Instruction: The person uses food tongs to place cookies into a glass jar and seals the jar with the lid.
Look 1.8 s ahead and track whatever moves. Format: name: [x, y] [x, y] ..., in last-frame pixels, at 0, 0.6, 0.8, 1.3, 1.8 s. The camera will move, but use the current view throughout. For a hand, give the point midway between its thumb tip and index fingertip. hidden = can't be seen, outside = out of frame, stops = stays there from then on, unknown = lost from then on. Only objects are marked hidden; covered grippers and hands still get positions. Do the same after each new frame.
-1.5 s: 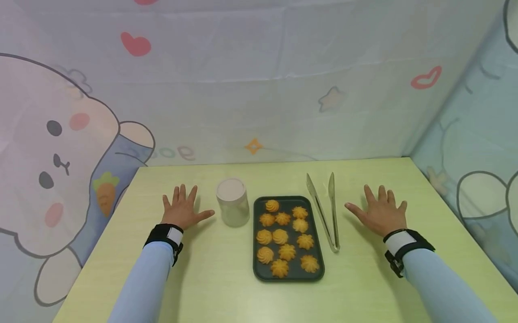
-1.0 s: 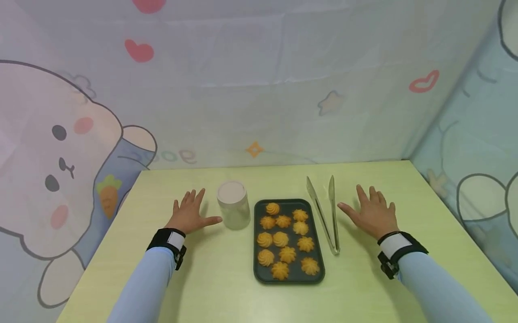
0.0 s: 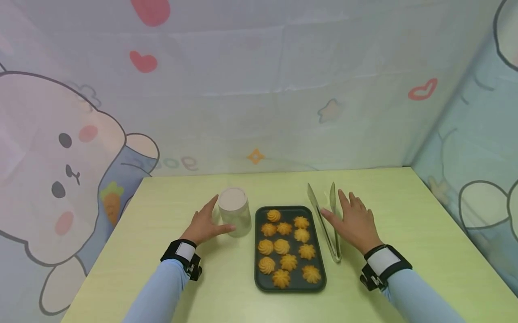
clear glass jar: [236, 217] [236, 217] [236, 217] [236, 217] [237, 206]
left hand: [236, 206] [242, 209] [244, 208] [245, 207] [246, 199]

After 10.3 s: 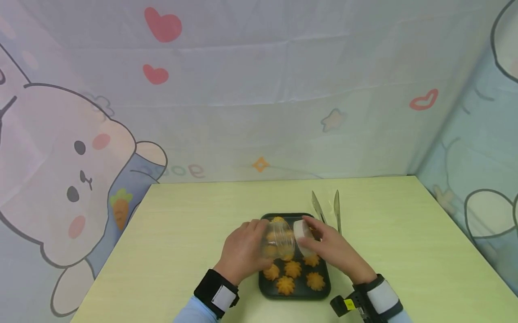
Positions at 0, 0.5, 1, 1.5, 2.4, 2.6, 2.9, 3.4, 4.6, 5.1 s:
clear glass jar: [274, 240] [269, 233] [264, 228] [263, 226] [253, 218] [246, 214] [233, 215] [230, 217] [230, 224] [230, 224]
round white jar lid: [303, 237] [326, 223] [353, 218] [379, 232] hidden hidden hidden [385, 241] stops
left hand: [276, 236] [274, 229] [267, 224] [266, 223] [259, 216] [253, 212] [242, 209] [240, 213] [230, 220] [228, 220]
right hand: [304, 220] [326, 208] [350, 205] [375, 226] [363, 222] [356, 219] [354, 219] [351, 219] [339, 220] [331, 231]

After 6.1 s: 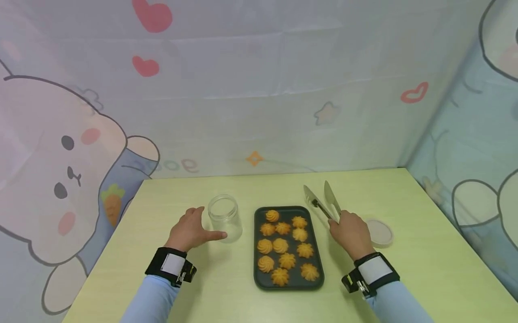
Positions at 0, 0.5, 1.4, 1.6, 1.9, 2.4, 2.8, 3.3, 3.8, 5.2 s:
metal food tongs: [330, 214] [327, 210] [327, 213] [324, 219] [317, 224] [307, 237] [303, 240] [299, 242] [296, 239] [300, 232]
round swirled golden cookie: [280, 245] [280, 245] [280, 245] [280, 245] [280, 245] [280, 245] [280, 245] [280, 245] [281, 243] [282, 231]
left hand: [225, 216] [227, 212] [234, 208] stops
right hand: [335, 219] [332, 219] [333, 222] [332, 228] [329, 233] [324, 244] [321, 248] [320, 248] [318, 242] [324, 237]

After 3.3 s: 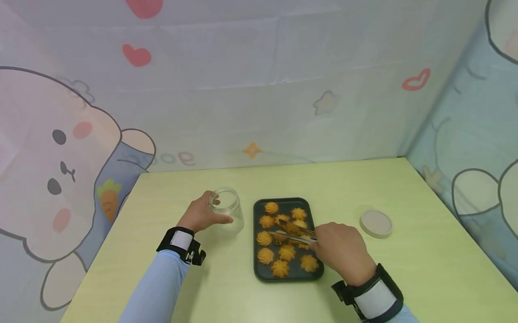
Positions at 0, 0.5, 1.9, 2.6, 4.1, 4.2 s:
clear glass jar: [227, 210] [228, 210] [227, 210] [229, 212] [235, 217] [235, 217]
metal food tongs: [299, 235] [296, 233] [299, 226] [300, 219] [254, 199] [255, 198]
round swirled golden cookie: [280, 238] [281, 236] [281, 224] [281, 219] hidden hidden
right hand: [320, 241] [318, 235] [324, 230] [320, 224] [280, 208] [280, 208]

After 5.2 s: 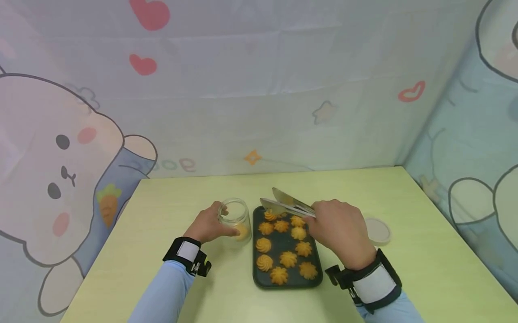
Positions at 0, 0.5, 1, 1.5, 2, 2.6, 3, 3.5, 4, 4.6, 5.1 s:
metal food tongs: hidden [308, 220] [316, 229] [317, 231] [309, 235] [309, 234] [309, 234] [310, 231] [307, 230] [303, 221] [289, 202]
star-shaped golden cookie: [299, 233] [299, 233] [299, 233] [299, 233] [299, 232] [298, 231] [298, 232] [297, 230] [294, 228] [290, 222] [274, 206]

